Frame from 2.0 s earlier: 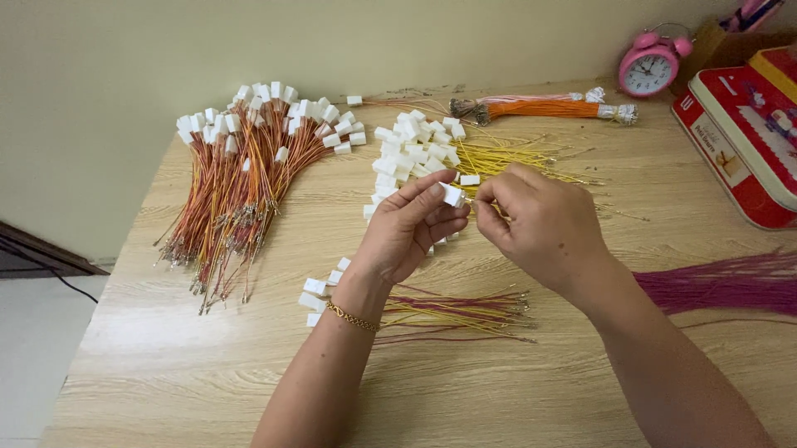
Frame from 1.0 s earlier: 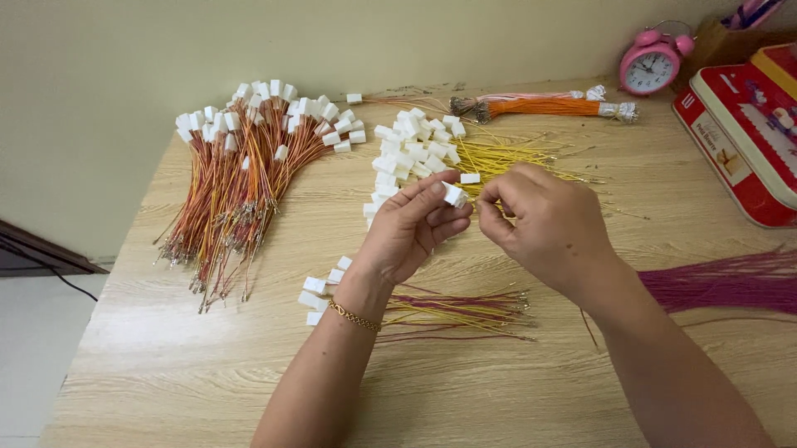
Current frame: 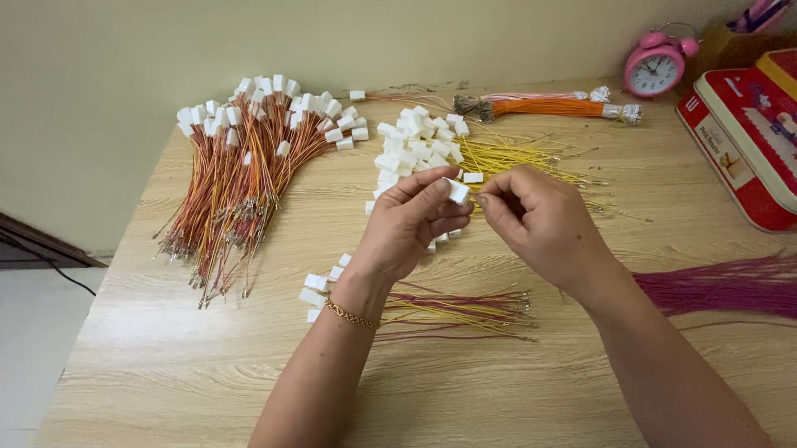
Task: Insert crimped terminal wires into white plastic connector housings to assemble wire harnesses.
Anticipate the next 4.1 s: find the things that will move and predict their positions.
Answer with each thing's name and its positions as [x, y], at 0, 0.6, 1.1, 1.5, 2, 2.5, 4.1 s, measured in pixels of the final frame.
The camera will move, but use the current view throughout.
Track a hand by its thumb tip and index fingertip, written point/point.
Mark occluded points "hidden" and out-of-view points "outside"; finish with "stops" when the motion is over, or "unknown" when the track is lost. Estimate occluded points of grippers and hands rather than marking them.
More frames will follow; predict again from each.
white connector with yellow wire: [457, 192] [463, 196] [465, 197] [464, 202] [354, 232] [356, 265] hidden
purple crimped wire: [560, 292] [561, 303] [561, 284] [497, 204] [421, 240] hidden hidden
left hand: [442, 185]/[450, 171] [451, 190]/[458, 174] [453, 191]/[461, 174] [453, 196]/[459, 178] [350, 236]/[351, 220] [380, 205]/[380, 187] [346, 84]/[350, 99]
right hand: [487, 204]/[485, 205] [483, 201]/[484, 207] [496, 205]/[494, 211] [489, 211]/[488, 212] [480, 248]/[471, 249] [564, 239]/[558, 233] [648, 267]/[644, 265]

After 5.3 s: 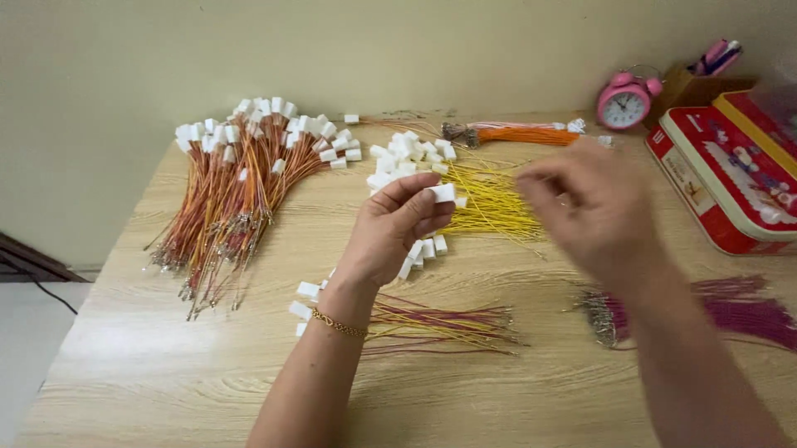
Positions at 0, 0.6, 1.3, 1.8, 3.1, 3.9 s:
white connector with yellow wire: [442, 193] [438, 192] [450, 199] [451, 200] [456, 205] [456, 205]
purple crimped wire: [518, 179] [479, 195] [480, 197] [479, 201] [474, 205] [473, 206]
left hand: [427, 196]/[436, 181] [419, 187]/[436, 172] [433, 195]/[445, 180] [435, 195]/[448, 180] [441, 197]/[451, 184] [443, 199]/[450, 183]
right hand: [526, 178]/[527, 185] [492, 200]/[492, 200] [492, 200]/[495, 201] [487, 207]/[488, 207] [482, 200]/[485, 210] [479, 204]/[481, 210]

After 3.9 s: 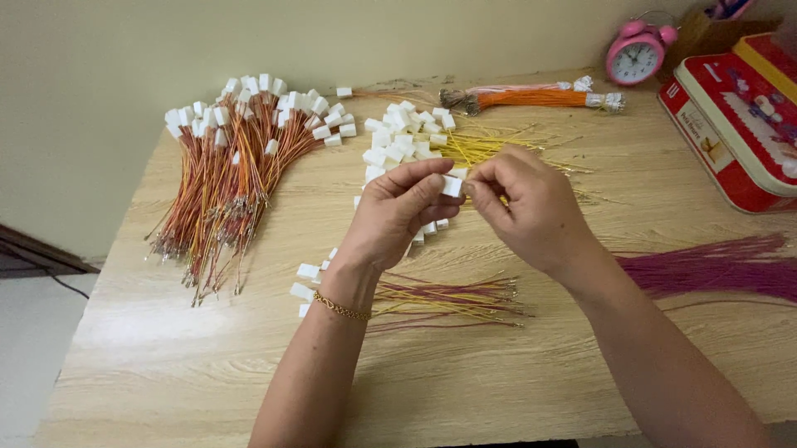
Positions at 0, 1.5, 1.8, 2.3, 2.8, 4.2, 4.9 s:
white connector with yellow wire: hidden [388, 133] [365, 60] [347, 52] [393, 168] [436, 184] [436, 187]
purple crimped wire: hidden hidden hidden [600, 251] [614, 238] [489, 181] [480, 189]
left hand: [437, 179]/[444, 163] [393, 143]/[386, 136] [357, 70]/[370, 64] [340, 62]/[341, 46] [379, 171]/[379, 150] [423, 188]/[436, 169] [417, 179]/[431, 169]
right hand: [473, 183]/[476, 190] [491, 253]/[489, 254] [578, 207]/[576, 202] [605, 249]/[603, 250] [619, 243]/[628, 246] [492, 187]/[487, 179] [491, 195]/[488, 193]

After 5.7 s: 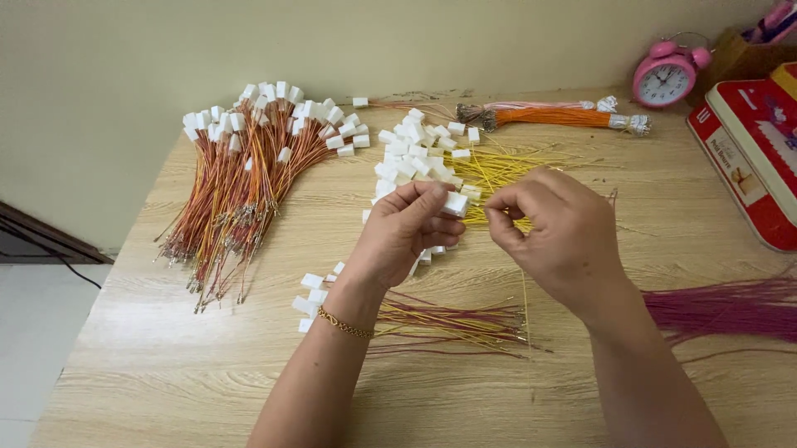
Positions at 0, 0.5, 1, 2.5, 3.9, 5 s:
white connector with yellow wire: [455, 203] [462, 207] [459, 207] [456, 205] [457, 206] [406, 175]
purple crimped wire: [614, 205] [613, 228] [608, 236] [588, 240] [480, 203] [520, 184]
left hand: [438, 191]/[450, 189] [445, 197]/[452, 199] [444, 194]/[447, 196] [442, 197]/[444, 193] [442, 200]/[448, 190] [388, 170]/[391, 164]
right hand: [499, 208]/[498, 210] [496, 205]/[496, 204] [483, 203]/[486, 214] [481, 201]/[483, 211] [482, 211]/[480, 209] [634, 213]/[622, 207]

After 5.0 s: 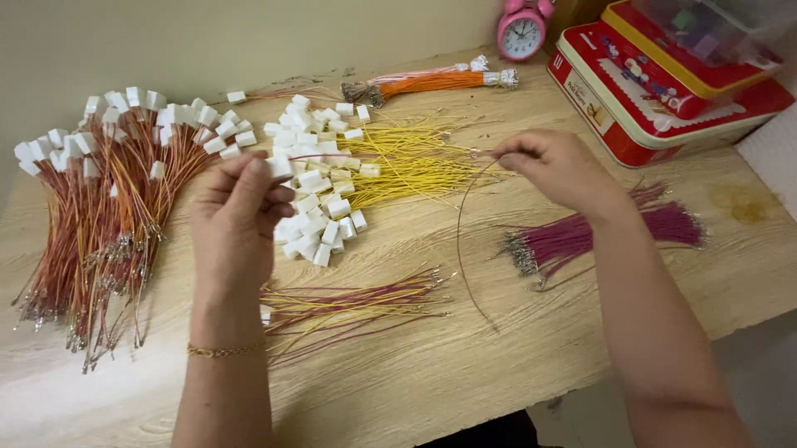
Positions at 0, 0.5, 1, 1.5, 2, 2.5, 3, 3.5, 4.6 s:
white connector with yellow wire: [279, 167] [427, 196] [281, 183] [226, 279] [265, 286] [242, 310] [250, 311] [254, 307] hidden
purple crimped wire: [398, 154] [530, 142] [486, 143] [348, 243] [353, 270] [344, 302] hidden hidden hidden
purple crimped wire: [458, 236] [433, 244] [406, 252] [377, 260] [363, 260] [290, 279] [305, 250] [290, 281] [320, 277]
left hand: [256, 166]/[259, 158] [406, 196]/[414, 188] [262, 193]/[275, 179] [213, 282]/[218, 273] [254, 287]/[257, 277] [236, 312]/[239, 298] [243, 314]/[240, 302] [248, 305]/[243, 293] [337, 130]/[344, 128]
right hand: [507, 162]/[496, 158] [718, 44]/[726, 25] [616, 145]/[629, 129] [452, 223]/[441, 210] [394, 226]/[395, 221] [298, 278]/[306, 273] [313, 257]/[316, 252] [297, 282]/[308, 285] [328, 279]/[322, 275]

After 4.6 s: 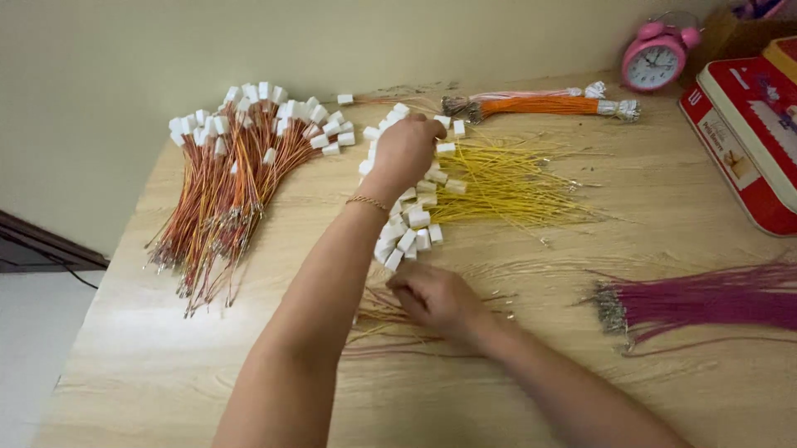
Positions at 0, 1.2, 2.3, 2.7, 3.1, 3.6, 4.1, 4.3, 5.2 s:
purple crimped wire: [389, 286] [411, 245] [406, 257] [405, 259] [408, 262] [405, 267] [517, 324] [516, 326] hidden
white connector with yellow wire: [441, 123] [375, 221] [369, 250] [370, 256] [375, 258] [389, 267] [391, 268] [393, 268] hidden
left hand: [433, 142]/[440, 140] [371, 225]/[374, 197] [352, 253]/[356, 239] [356, 255]/[367, 235] [362, 258]/[372, 237] [379, 267]/[388, 248] [383, 266]/[391, 248] [384, 266]/[392, 247] [370, 243]/[368, 221]
right hand: [396, 290]/[391, 285] [415, 254]/[414, 251] [410, 260]/[412, 259] [410, 261]/[414, 261] [411, 259]/[415, 264] [409, 263]/[414, 271] [406, 264]/[408, 270] [406, 264]/[408, 269] [413, 282]/[419, 282]

